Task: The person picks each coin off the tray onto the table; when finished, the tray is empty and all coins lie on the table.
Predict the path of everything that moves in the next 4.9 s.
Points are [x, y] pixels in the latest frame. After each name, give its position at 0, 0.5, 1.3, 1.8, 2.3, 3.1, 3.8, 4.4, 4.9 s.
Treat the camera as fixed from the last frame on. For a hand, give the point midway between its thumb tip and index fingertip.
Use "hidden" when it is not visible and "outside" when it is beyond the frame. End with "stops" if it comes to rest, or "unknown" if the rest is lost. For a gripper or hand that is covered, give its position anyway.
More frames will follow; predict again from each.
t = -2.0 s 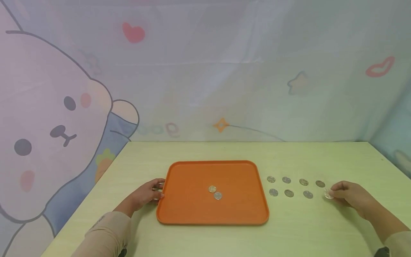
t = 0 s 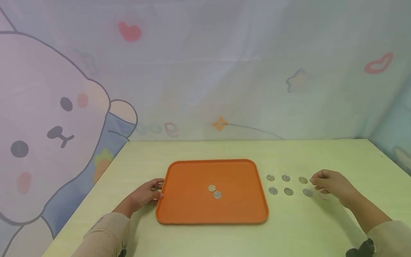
silver coin: [217, 195] [217, 195] [217, 195] [217, 195] [217, 195] [218, 195] [227, 189] [247, 188] [269, 190]
right hand: [303, 177] [282, 173] [243, 178] [223, 186] [215, 189] [216, 190] [225, 183] [245, 183] [265, 185]

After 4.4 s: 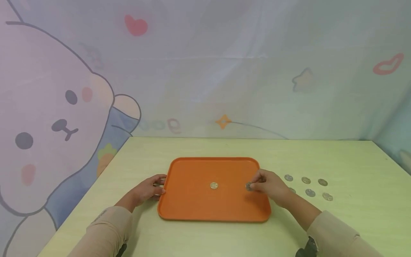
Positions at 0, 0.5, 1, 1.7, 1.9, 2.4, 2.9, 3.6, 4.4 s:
silver coin: [249, 186] [272, 189] [282, 199] [281, 206] stops
right hand: [247, 181] [268, 184] [277, 193] [276, 200] [276, 199] [273, 194] [260, 186] [235, 182] [216, 180]

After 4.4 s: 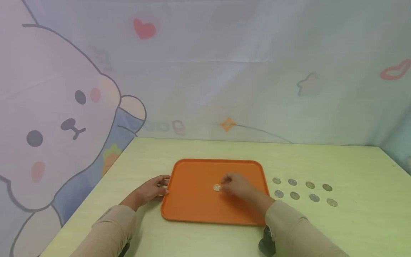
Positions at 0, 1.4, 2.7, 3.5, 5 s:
gold coin: [217, 188] [217, 188] [251, 192] [290, 196] [303, 212]
right hand: [219, 182] [215, 182] [247, 187] [283, 190] [297, 207]

